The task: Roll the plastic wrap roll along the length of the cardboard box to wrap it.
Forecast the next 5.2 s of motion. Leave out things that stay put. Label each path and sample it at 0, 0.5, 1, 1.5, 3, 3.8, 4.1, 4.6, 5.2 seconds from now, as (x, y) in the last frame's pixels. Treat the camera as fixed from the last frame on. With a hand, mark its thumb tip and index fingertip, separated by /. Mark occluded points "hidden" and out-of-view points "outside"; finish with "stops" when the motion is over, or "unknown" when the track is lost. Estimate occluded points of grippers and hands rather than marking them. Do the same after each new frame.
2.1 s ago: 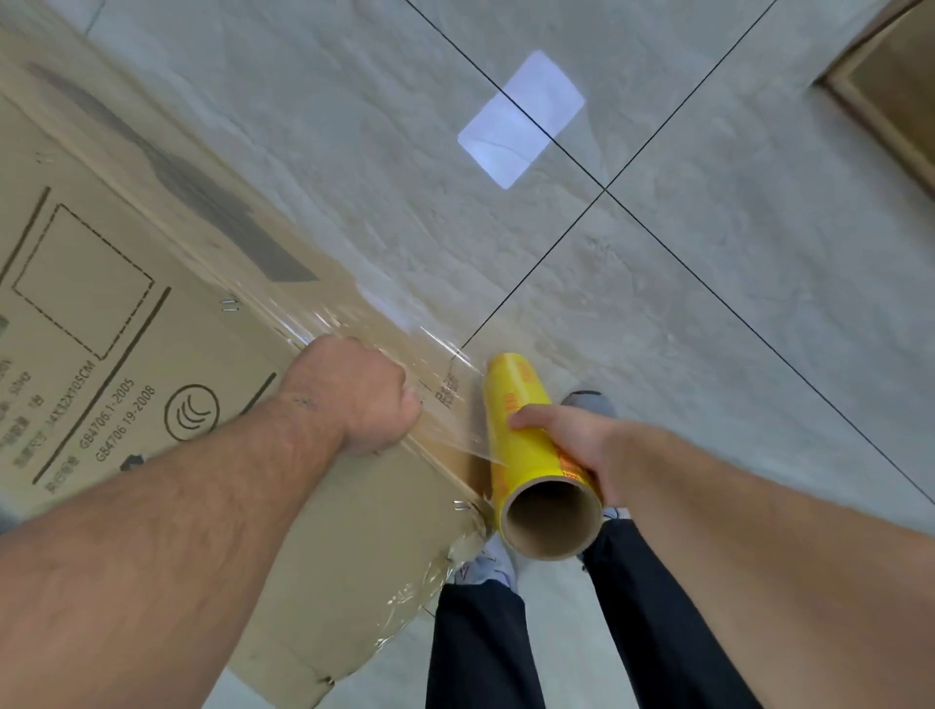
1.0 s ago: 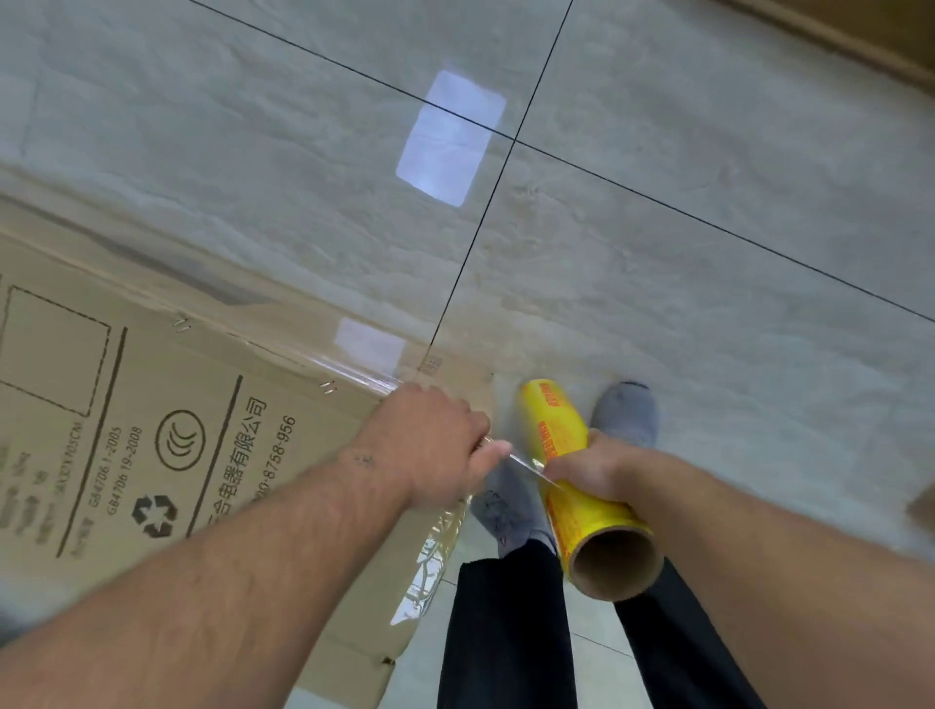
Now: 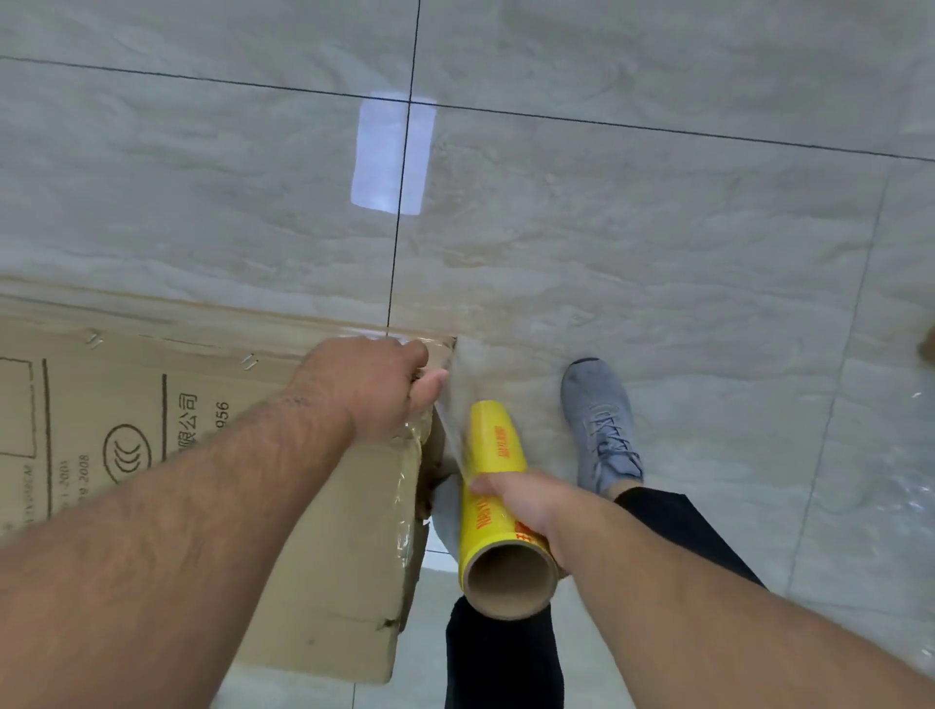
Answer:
yellow plastic wrap roll: (501, 500) (456, 513) (472, 523) (461, 523) (452, 592) (414, 622) (431, 624) (431, 626) (355, 624)
left hand: (443, 364)/(413, 367) (444, 384)/(427, 381) (443, 382)/(425, 384) (450, 380)/(419, 381) (454, 500)/(406, 467) (435, 598)/(396, 556) (438, 597)/(413, 542) (420, 627)/(412, 584) (393, 669)/(383, 618)
right hand: (456, 484)/(498, 492) (426, 482)/(437, 517) (448, 477)/(465, 504) (466, 497)/(448, 524) (463, 561)/(443, 582) (452, 583)/(456, 577) (458, 607)/(424, 605) (454, 599)/(428, 599) (389, 602)/(359, 600)

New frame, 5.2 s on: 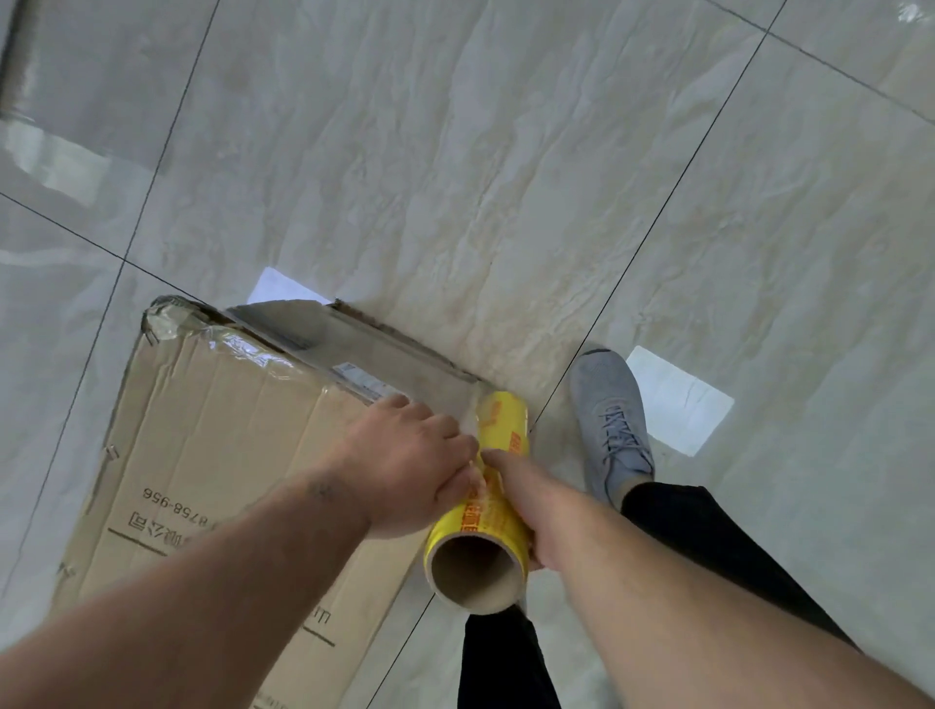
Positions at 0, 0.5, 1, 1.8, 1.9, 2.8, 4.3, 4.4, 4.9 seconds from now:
yellow plastic wrap roll: (488, 497) (501, 504) (462, 530) (439, 581) (441, 582) (417, 619) (384, 689) stops
left hand: (479, 467)/(461, 460) (479, 464)/(468, 440) (464, 491)/(446, 476) (441, 523)/(431, 496) (442, 524)/(432, 503) (420, 570)/(409, 556) (380, 638)/(390, 605) (374, 645)/(384, 615) (377, 665)/(382, 645)
right hand: (478, 454)/(477, 485) (498, 471)/(492, 494) (465, 483)/(479, 495) (420, 529)/(444, 549) (442, 537)/(445, 559) (433, 586)/(427, 593) (371, 660)/(405, 644) (392, 650)/(406, 643) (391, 671)/(379, 669)

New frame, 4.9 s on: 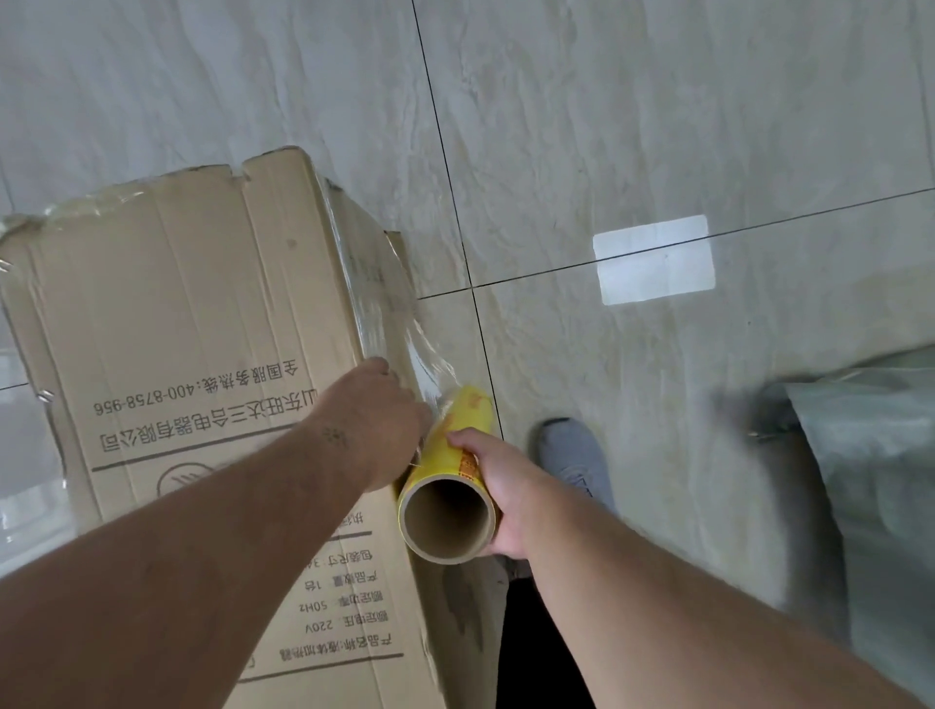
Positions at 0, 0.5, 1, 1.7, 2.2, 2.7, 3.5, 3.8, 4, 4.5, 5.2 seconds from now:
yellow plastic wrap roll: (454, 471) (464, 517) (462, 509) (474, 558) (486, 601) (482, 596) (486, 622) (508, 688) (501, 680) (496, 666) outside
left hand: (405, 424)/(407, 418) (414, 465)/(413, 452) (417, 475)/(415, 466) (419, 528)/(427, 525) (432, 566)/(423, 536) (433, 564)/(436, 541) (443, 600)/(451, 585) (457, 642)/(458, 618) (465, 661)/(475, 631) (460, 659)/(459, 651) (460, 656)/(451, 618)
right hand: (436, 439)/(446, 471) (416, 482)/(479, 471) (454, 478)/(454, 498) (461, 530)/(463, 557) (438, 559)/(492, 534) (462, 571)/(471, 590) (478, 600)/(474, 613) (459, 679)/(497, 652) (461, 663)/(495, 643) (498, 638)/(483, 653) (507, 680)/(496, 702)

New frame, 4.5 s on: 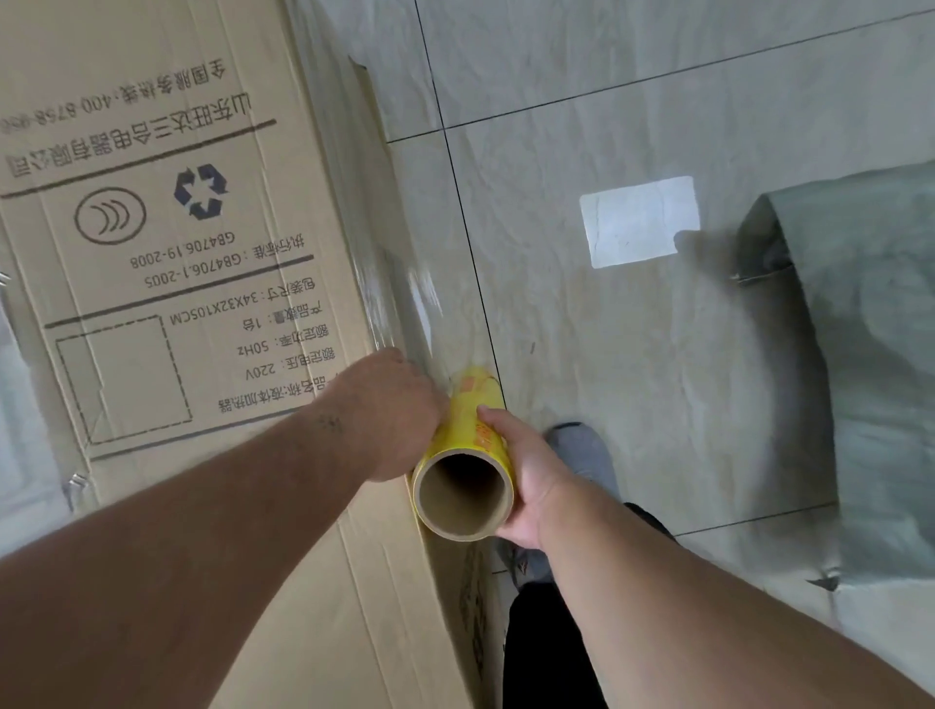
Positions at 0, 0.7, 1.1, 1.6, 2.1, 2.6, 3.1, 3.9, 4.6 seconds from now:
yellow plastic wrap roll: (467, 450) (481, 489) (494, 532) (492, 524) (504, 580) (498, 560) (512, 623) (520, 671) (512, 640)
left hand: (426, 417)/(426, 418) (427, 423)/(420, 404) (423, 445)/(427, 420) (431, 448)/(422, 427) (441, 481)/(437, 462) (440, 486)/(449, 476) (443, 521)/(455, 502) (456, 553)/(458, 531) (464, 582)/(471, 557)
right hand: (469, 413)/(456, 448) (478, 453)/(469, 493) (460, 505)/(485, 511) (490, 491)/(481, 522) (461, 550)/(489, 550) (498, 526)/(485, 555) (471, 592)/(506, 573) (486, 634)/(511, 616) (514, 608)/(496, 629)

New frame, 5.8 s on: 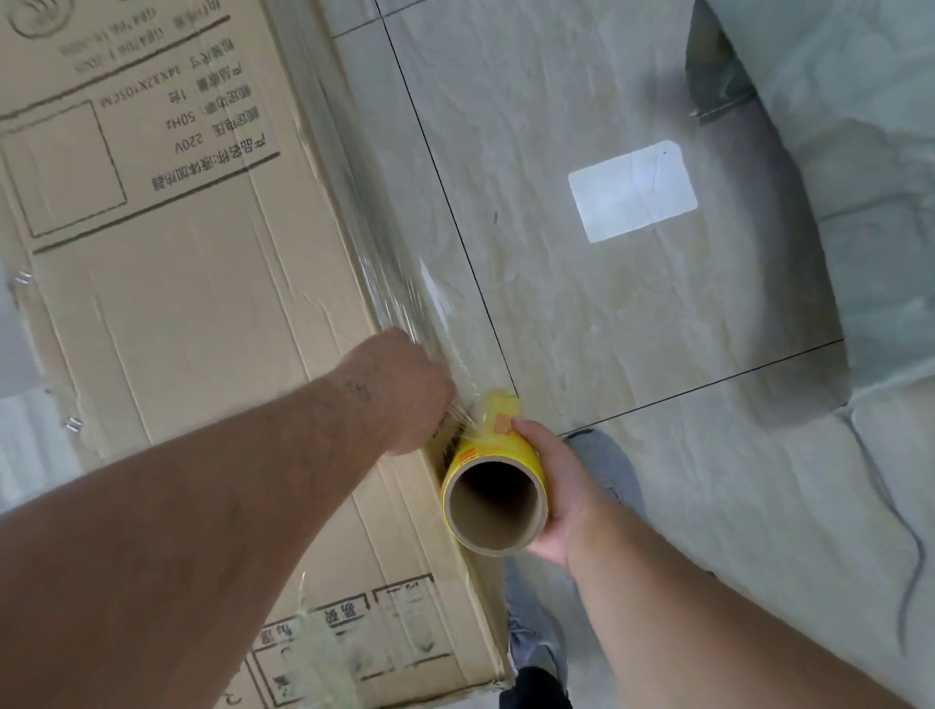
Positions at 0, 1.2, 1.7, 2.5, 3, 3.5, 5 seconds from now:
yellow plastic wrap roll: (495, 468) (513, 509) (531, 565) (543, 597) (533, 574) (540, 624) (523, 672)
left hand: (412, 402)/(420, 405) (475, 418)/(439, 395) (434, 458)/(450, 458) (470, 501)/(460, 502) (483, 512)/(455, 505) (474, 515)/(465, 480) (513, 609)/(490, 582)
right hand: (499, 428)/(478, 462) (521, 470)/(504, 511) (491, 507)/(523, 524) (518, 542)/(526, 574) (540, 532)/(517, 563) (534, 546)/(557, 550) (542, 647)/(507, 661)

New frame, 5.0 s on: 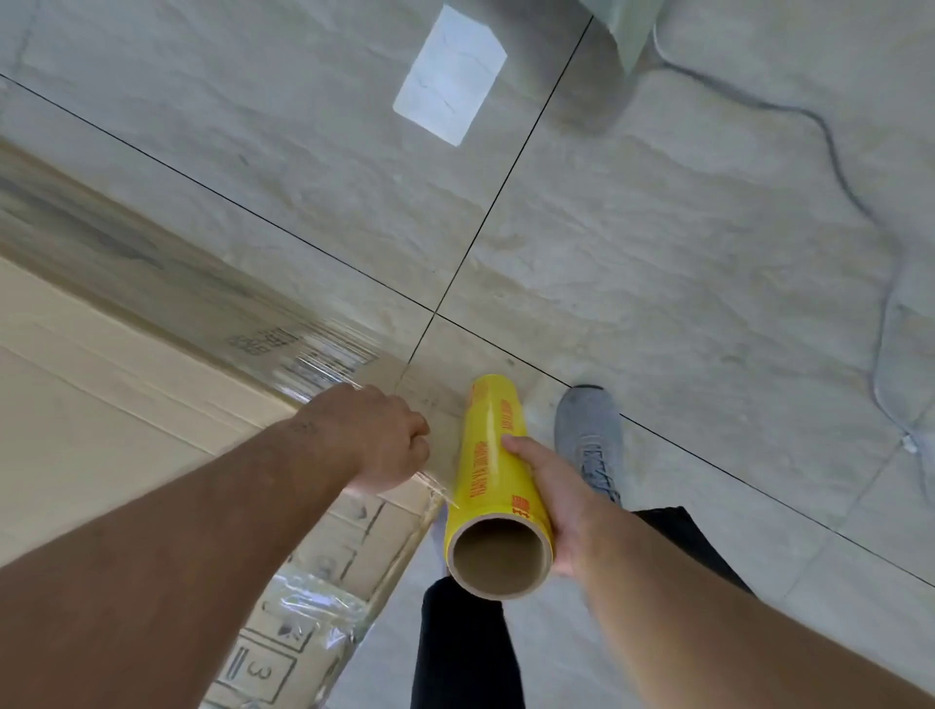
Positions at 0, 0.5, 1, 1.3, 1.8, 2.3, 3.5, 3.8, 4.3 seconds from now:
yellow plastic wrap roll: (495, 479) (474, 517) (480, 529) (477, 590) (436, 581) (404, 613) (386, 649) (388, 650) (386, 660)
left hand: (425, 434)/(417, 434) (458, 458)/(438, 462) (457, 483)/(433, 474) (465, 496)/(451, 484) (450, 503)/(424, 492) (455, 509)/(421, 492) (413, 564)/(399, 540) (414, 584)/(403, 545) (411, 602)/(387, 563)
right hand: (488, 447)/(487, 484) (449, 456)/(460, 485) (488, 489)/(472, 515) (456, 541)/(489, 541) (448, 560)/(427, 569) (412, 568)/(452, 565) (416, 608)/(409, 605) (420, 632)/(391, 631) (418, 631)/(395, 638)

